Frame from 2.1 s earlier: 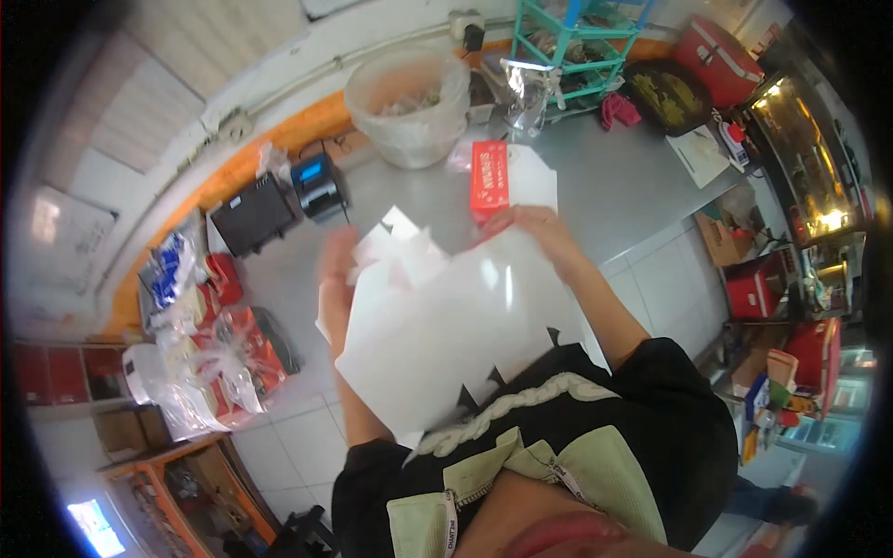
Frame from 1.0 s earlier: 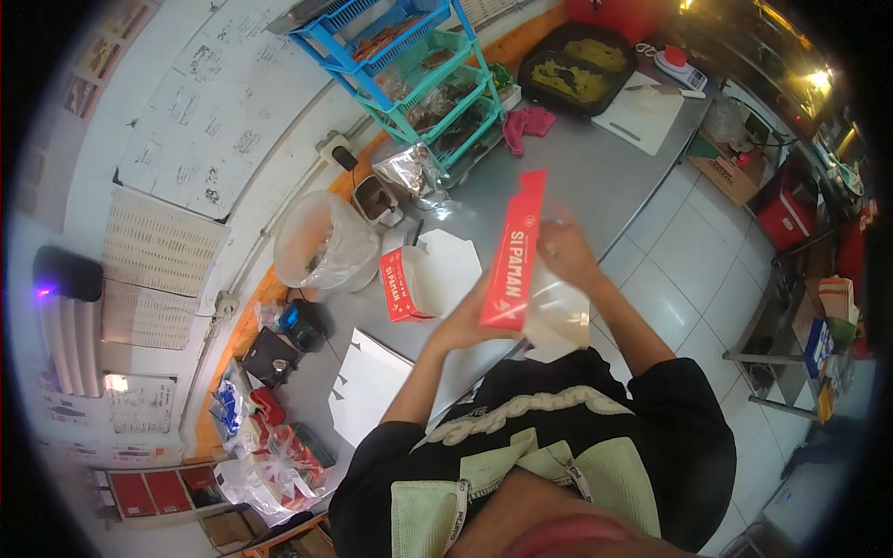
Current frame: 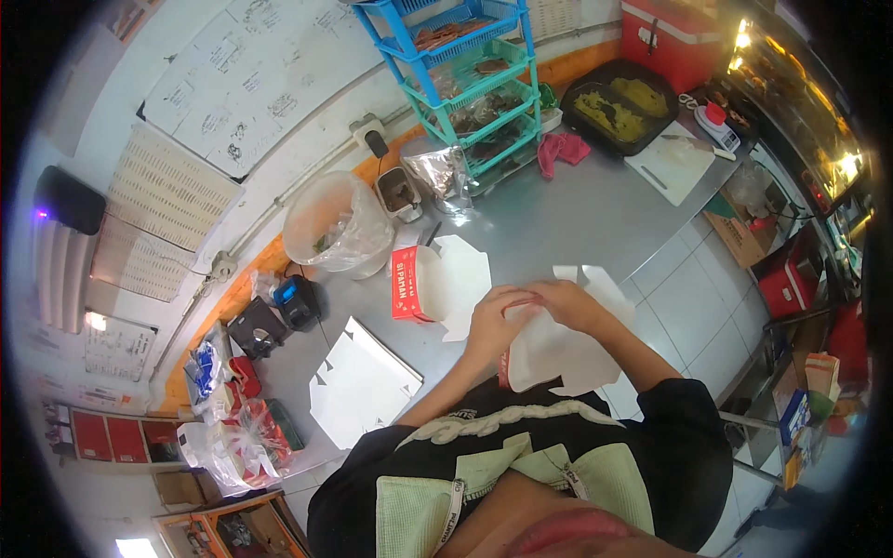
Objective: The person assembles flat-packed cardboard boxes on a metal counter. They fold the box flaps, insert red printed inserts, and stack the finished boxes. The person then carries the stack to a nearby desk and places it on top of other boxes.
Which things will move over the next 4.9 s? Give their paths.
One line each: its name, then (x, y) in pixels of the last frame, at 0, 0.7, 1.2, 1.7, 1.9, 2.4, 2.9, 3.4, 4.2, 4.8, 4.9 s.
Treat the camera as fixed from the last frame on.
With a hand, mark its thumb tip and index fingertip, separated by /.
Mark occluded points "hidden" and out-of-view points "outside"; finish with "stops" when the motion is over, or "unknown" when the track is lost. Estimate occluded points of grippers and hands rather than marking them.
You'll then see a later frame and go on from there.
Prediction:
red and white cardboard box: (555, 342) (497, 296) (449, 290) (436, 282) (435, 281) (426, 277) stops
red and white cardboard box: (360, 384) (360, 384) (360, 384) (360, 384) (360, 384) (360, 384) (354, 383) (304, 416) (271, 422) (316, 421) (342, 414)
left hand: (523, 303)/(526, 299) (508, 308)/(478, 258) (439, 300)/(421, 279) (438, 327)/(431, 316) (442, 324)/(436, 307) (352, 391)/(331, 384) (344, 418)/(337, 411) (287, 394)/(280, 375) (295, 410)/(282, 413) (249, 364)/(252, 351) (298, 359)/(310, 348)
right hand: (538, 300)/(528, 289) (518, 295)/(512, 274) (470, 331)/(451, 305) (458, 330)/(439, 310) (452, 329)/(436, 308) (443, 352)/(430, 342) (388, 367)/(383, 339) (329, 383)/(322, 366) (295, 410)/(283, 399) (356, 346)/(351, 349) (373, 337)/(370, 342)

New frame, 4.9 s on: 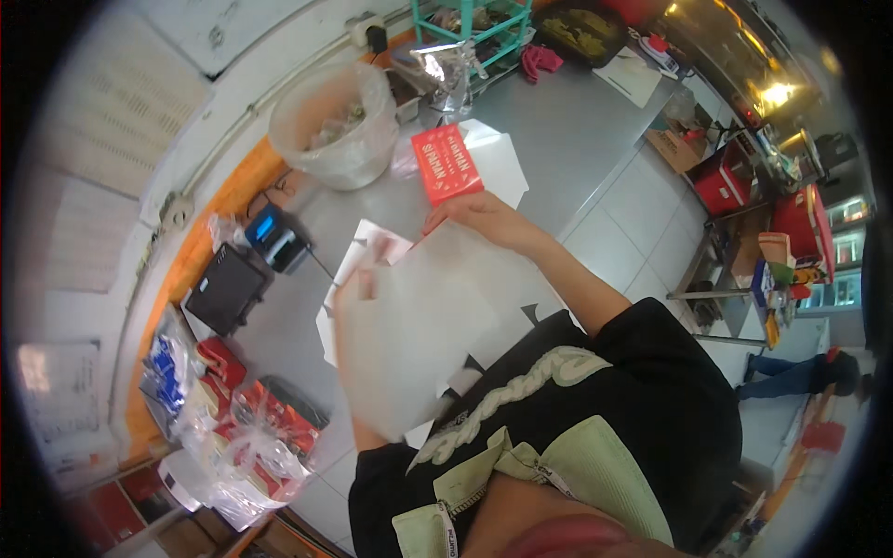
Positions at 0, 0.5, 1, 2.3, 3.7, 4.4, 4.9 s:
red and white cardboard box: (433, 321) (567, 194) (571, 181) (587, 225) (575, 134) (496, 146) (469, 163)
left hand: (346, 269)/(356, 251) (548, 162)/(539, 159) (578, 131)/(566, 108) (578, 165)/(572, 157) (581, 156)/(554, 105) (490, 162)/(467, 150) (483, 207)/(475, 202)
right hand: (450, 209)/(436, 223) (569, 138)/(556, 146) (586, 124)/(573, 119) (566, 206)/(566, 175) (584, 143)/(577, 128) (502, 207)/(483, 180) (484, 224)/(464, 200)

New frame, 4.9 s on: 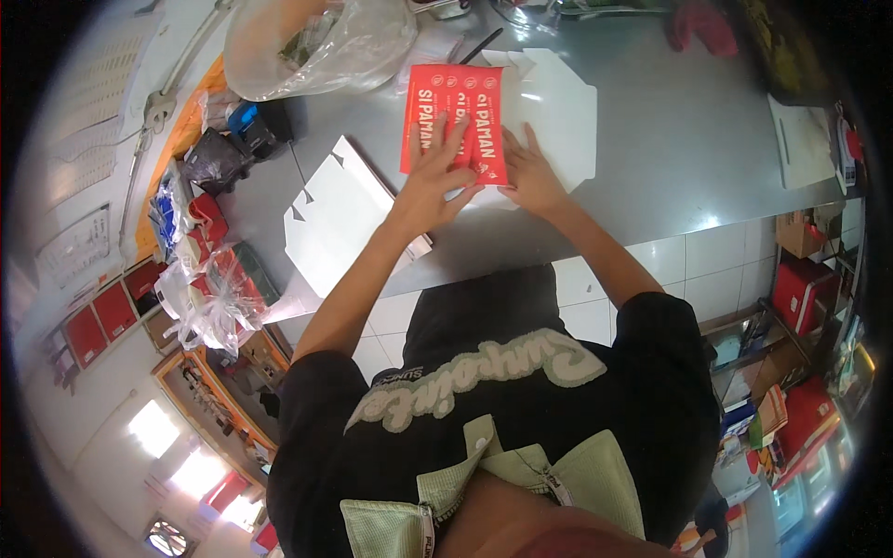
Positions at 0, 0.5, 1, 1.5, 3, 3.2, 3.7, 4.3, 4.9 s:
red and white cardboard box: (339, 216) (339, 216) (346, 227) (364, 203) (245, 310) (256, 306) (370, 308) (434, 218) (557, 263)
left hand: (479, 193)/(472, 182) (411, 208)/(401, 179) (318, 270)/(311, 256) (319, 261)/(320, 240) (257, 294)/(240, 301) (235, 300)/(227, 306) (326, 270)/(333, 243) (343, 167)/(333, 125) (499, 243)/(473, 151)
right hand: (496, 187)/(481, 152) (526, 198)/(504, 174) (393, 208)/(391, 180) (416, 161)/(424, 128) (244, 305)/(243, 290) (267, 277)/(276, 267) (356, 227)/(359, 229) (550, 221)/(556, 155) (512, 237)/(502, 187)

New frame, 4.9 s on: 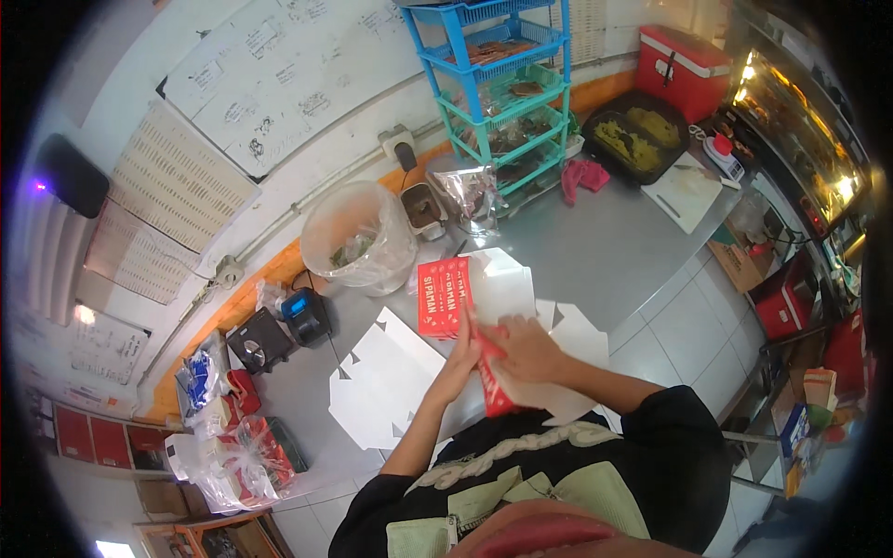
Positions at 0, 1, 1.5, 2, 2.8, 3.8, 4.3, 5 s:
red and white cardboard box: (537, 363) (517, 319) (470, 314) (496, 337) (505, 299) (484, 287) (474, 287) (474, 287)
red and white cardboard box: (384, 379) (384, 379) (384, 379) (384, 379) (384, 379) (384, 379) (379, 388) (348, 406)
left hand: (491, 349)/(463, 303) (453, 306)/(462, 297) (447, 324)/(454, 316) (512, 369)/(464, 299) (480, 304)/(475, 302) (486, 336)/(484, 320) (354, 430)/(342, 427) (309, 418)/(295, 413)
right hand: (502, 360)/(486, 326) (531, 279)/(509, 261) (512, 331)/(495, 308) (519, 319)/(508, 304) (525, 344)/(509, 314) (494, 338)/(474, 325) (413, 364)/(403, 342) (383, 356)/(379, 340)

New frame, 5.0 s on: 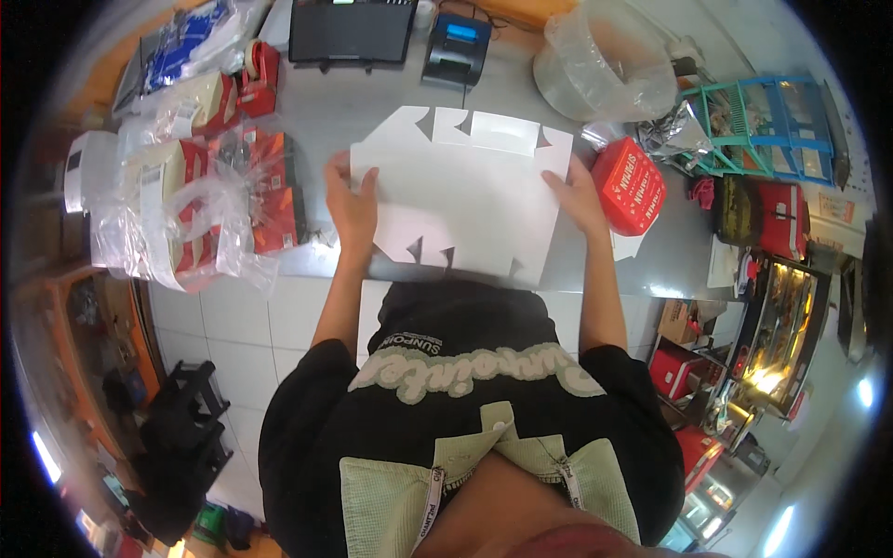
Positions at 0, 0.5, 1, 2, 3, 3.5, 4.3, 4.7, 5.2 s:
red and white cardboard box: (460, 193) (473, 206) (424, 177) (539, 264) (671, 227) (638, 261) (663, 262) (657, 255) (668, 247)
left hand: (386, 172)/(362, 151) (489, 156)/(511, 141) (486, 176)/(495, 184) (546, 214)/(541, 194) (651, 281)/(667, 221) (641, 229)/(637, 208) (659, 229)/(670, 225) (678, 222)/(694, 208) (686, 250)/(660, 184)
right hand: (545, 174)/(548, 154) (543, 173)/(553, 179) (551, 181)/(527, 163) (587, 177)/(565, 181) (677, 212)/(676, 192) (625, 254)/(625, 230) (694, 224)/(699, 209) (680, 224)/(682, 213) (696, 255)/(715, 228)

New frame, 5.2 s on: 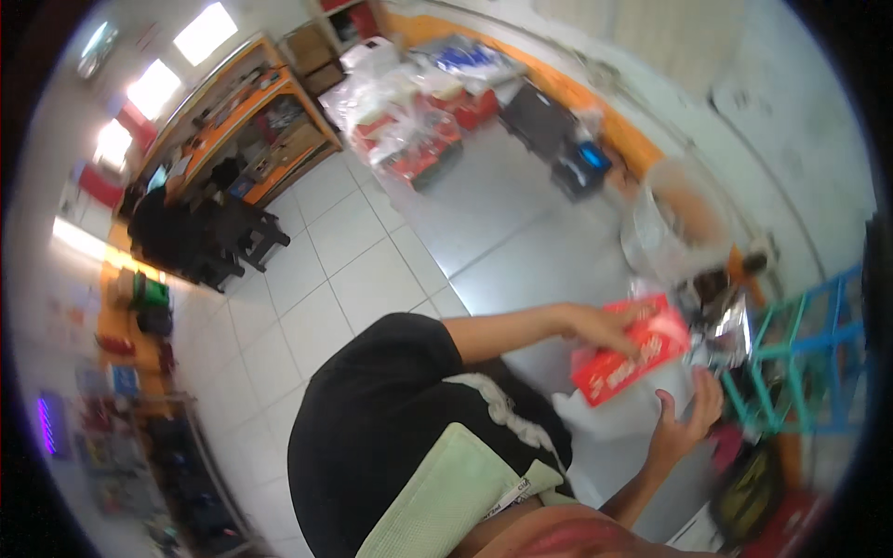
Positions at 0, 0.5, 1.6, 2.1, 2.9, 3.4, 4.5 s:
nested red SI PAMAN boxes: (628, 307) (628, 307) (628, 307) (562, 291) (254, 197) (189, 228) (130, 309)
red and white cardboard box: (646, 335) (646, 335) (646, 335) (576, 298) (241, 176) (185, 204) (123, 297)
red and white cardboard box: (650, 348) (650, 348) (650, 348) (587, 309) (244, 169) (186, 197) (122, 292)
red and white cardboard box: (657, 360) (657, 360) (657, 360) (597, 319) (245, 162) (187, 190) (120, 288)
red and white cardboard box: (631, 377) (645, 423) (643, 369) (615, 338) (279, 159) (206, 192) (131, 287)
left hand: (639, 367)/(655, 312) (612, 404)/(623, 394) (617, 360)/(639, 342) (538, 305)/(552, 266) (251, 209)/(248, 194) (203, 225)/(204, 231) (135, 301)/(134, 305)
right hand: (655, 398)/(692, 375) (601, 418)/(628, 412) (596, 381)/(614, 368) (569, 345)/(590, 335) (266, 194)/(270, 189) (211, 197)/(209, 191) (138, 287)/(136, 281)

